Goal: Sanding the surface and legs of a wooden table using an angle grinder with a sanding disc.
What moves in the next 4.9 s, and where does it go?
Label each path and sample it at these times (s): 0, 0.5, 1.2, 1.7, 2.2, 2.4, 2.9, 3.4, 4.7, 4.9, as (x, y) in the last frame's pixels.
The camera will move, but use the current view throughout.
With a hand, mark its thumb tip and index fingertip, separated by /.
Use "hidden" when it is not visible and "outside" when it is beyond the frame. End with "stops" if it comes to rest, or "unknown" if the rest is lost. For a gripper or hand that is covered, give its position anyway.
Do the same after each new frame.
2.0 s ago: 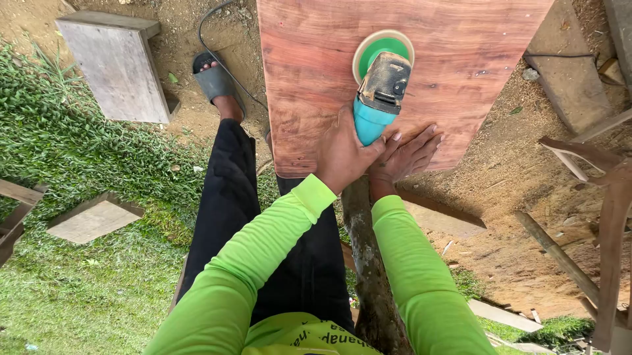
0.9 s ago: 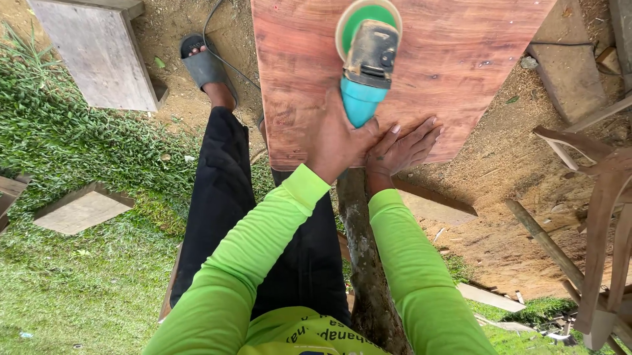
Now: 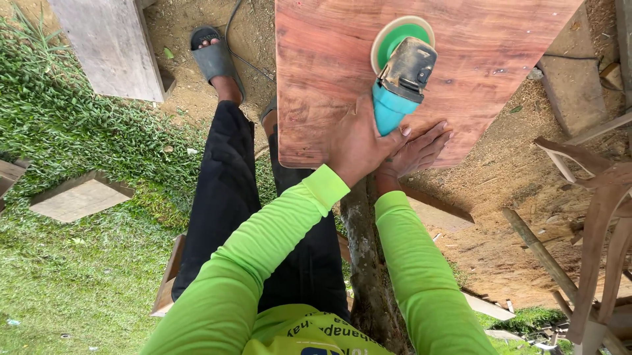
teal angle grinder with green sanding disc: (402, 81) (332, 63) (281, 81) (308, 85) (339, 88) (340, 85) (343, 75) (296, 69) (75, 133) (53, 132)
left hand: (405, 129)/(375, 103) (352, 110)/(324, 88) (294, 140)/(266, 87) (314, 137)/(284, 94) (336, 140)/(308, 93) (336, 138)/(311, 93) (340, 128)/(314, 87) (314, 121)/(282, 89) (143, 160)/(91, 143) (127, 163)/(73, 140)
right hand: (409, 124)/(447, 122) (413, 124)/(450, 122) (448, 120)/(466, 131) (384, 151)/(404, 134) (336, 146)/(339, 129) (340, 134)/(334, 121) (361, 122)/(343, 109) (382, 126)/(386, 124) (307, 67)/(346, 41) (239, 59)/(262, 13)

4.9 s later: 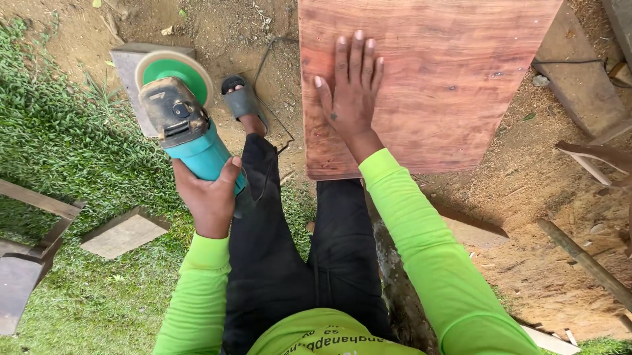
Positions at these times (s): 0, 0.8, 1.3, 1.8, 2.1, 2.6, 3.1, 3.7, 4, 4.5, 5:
teal angle grinder with green sanding disc: (185, 130) (283, 135) (290, 126) (297, 117) (325, 132) (349, 123) (334, 81) (336, 73) (337, 73) (327, 67) (329, 66)
left hand: (236, 158)/(194, 139) (309, 171)/(282, 152) (301, 153)/(275, 132) (322, 160)/(292, 137) (335, 178)/(300, 153) (341, 179)/(317, 129) (335, 130)/(316, 107) (333, 125)/(311, 93) (334, 126)/(311, 91) (327, 119)/(305, 87) (328, 118)/(305, 85)
right hand: (318, 76)/(343, 37) (374, 163)/(401, 140) (371, 165)/(407, 132) (359, 186)/(356, 149) (334, 180)/(322, 147) (342, 158)/(337, 135) (328, 121)/(328, 100) (326, 114)/(327, 91) (326, 112)/(325, 92) (315, 107)/(316, 85) (319, 106)/(318, 87)

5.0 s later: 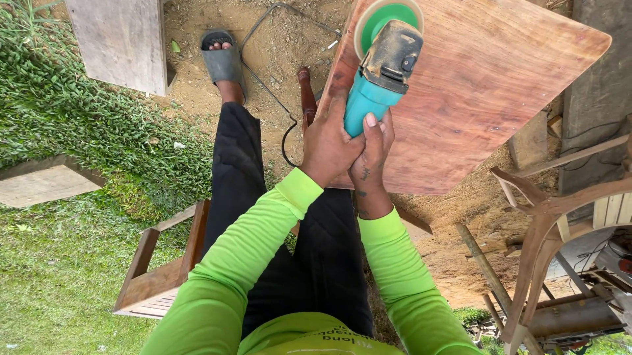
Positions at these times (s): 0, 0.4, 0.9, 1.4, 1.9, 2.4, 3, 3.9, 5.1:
teal angle grinder with green sanding disc: (383, 74) (385, 74) (390, 75) (391, 73) (368, 36) (413, 129) (397, 79) (283, 41) (317, 59)
left hand: (370, 126)/(348, 87) (368, 126)/(348, 87) (370, 126)/(352, 86) (370, 126)/(352, 84) (364, 96)/(329, 51) (396, 181)/(373, 128) (383, 141)/(359, 91) (319, 99)/(274, 63) (331, 117)/(298, 78)
right hand: (372, 117)/(364, 93) (373, 118)/(364, 95) (378, 119)/(369, 95) (378, 117)/(370, 93) (363, 82)/(352, 58) (389, 174)/(396, 140) (365, 151)/(402, 145) (360, 142)/(401, 142) (366, 148)/(405, 150)

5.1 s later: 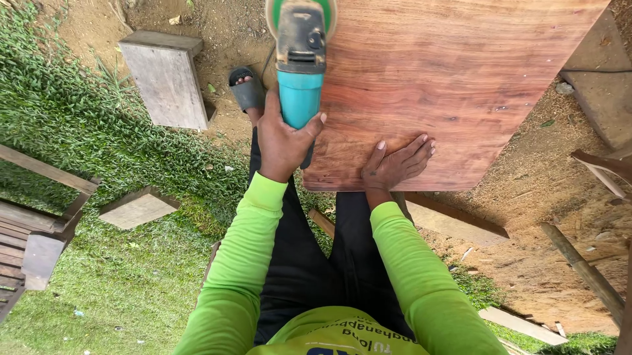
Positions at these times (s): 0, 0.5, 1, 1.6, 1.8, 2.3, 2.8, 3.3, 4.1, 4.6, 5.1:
teal angle grinder with green sanding disc: (300, 62) (344, 74) (354, 72) (278, 37) (274, 56) (361, 99) (279, 153) (230, 186) (245, 213) (270, 247) (270, 285)
left hand: (322, 115)/(286, 83) (353, 129)/(323, 89) (359, 129)/(329, 87) (316, 84)/(280, 56) (310, 107)/(269, 75) (361, 151)/(330, 110) (298, 199)/(267, 161) (256, 235)/(232, 202) (259, 255)/(245, 224) (279, 286)/(267, 251) (282, 314)/(270, 274)
right hand: (383, 141)/(426, 138) (381, 140)/(424, 137) (383, 140)/(427, 137) (386, 141)/(428, 138) (386, 141)/(429, 138) (390, 141)/(434, 137) (392, 135)/(436, 126) (380, 147)/(418, 140) (370, 157)/(364, 153) (345, 157)/(339, 149) (261, 198)/(252, 196)

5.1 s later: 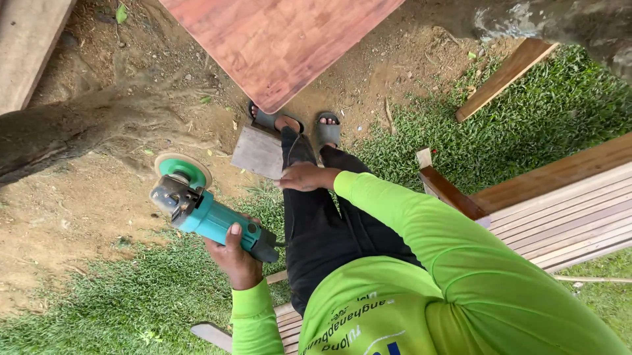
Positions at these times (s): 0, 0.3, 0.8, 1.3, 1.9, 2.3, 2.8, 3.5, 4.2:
teal angle grinder with green sanding disc: (197, 211) (217, 212) (205, 220) (179, 222) (199, 221) (213, 227) (213, 245) (202, 260) (187, 267)
left hand: (236, 224)/(217, 209) (252, 230)/(236, 213) (243, 238)/(223, 220) (209, 233)/(200, 214) (210, 227)/(219, 210) (221, 237)/(227, 216) (231, 253)/(223, 234) (227, 265)/(213, 246) (217, 274)/(205, 252)
right hand: (278, 185)/(285, 190) (329, 183)/(342, 180) (333, 194)/(331, 180) (286, 274)/(260, 220) (283, 272)/(267, 228) (293, 276)/(268, 230) (293, 291)/(258, 237) (293, 299)/(256, 250) (305, 297)/(274, 245)

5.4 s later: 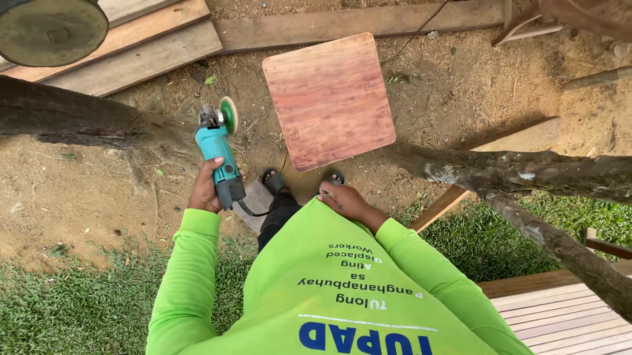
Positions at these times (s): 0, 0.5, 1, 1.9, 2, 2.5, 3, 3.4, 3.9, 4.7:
teal angle grinder with green sanding disc: (215, 148) (195, 173) (236, 131) (364, 127) (372, 134) (408, 142) (403, 141) (400, 150) (394, 145) (401, 140)
left hand: (219, 159)/(229, 157) (210, 198)/(205, 180) (253, 168)/(233, 141) (351, 176)/(320, 119) (336, 184)/(305, 130) (241, 224)/(221, 220) (230, 213)/(225, 219) (233, 181)/(222, 193) (253, 181)/(247, 184) (296, 215)/(295, 215)
right hand: (319, 197)/(324, 193) (329, 189)/(338, 188) (313, 173)/(309, 166) (338, 152)/(349, 119) (348, 153)/(362, 118) (385, 160)/(400, 135) (383, 159)/(394, 139) (377, 156)/(394, 143) (370, 150)/(390, 142) (377, 149)/(390, 143)

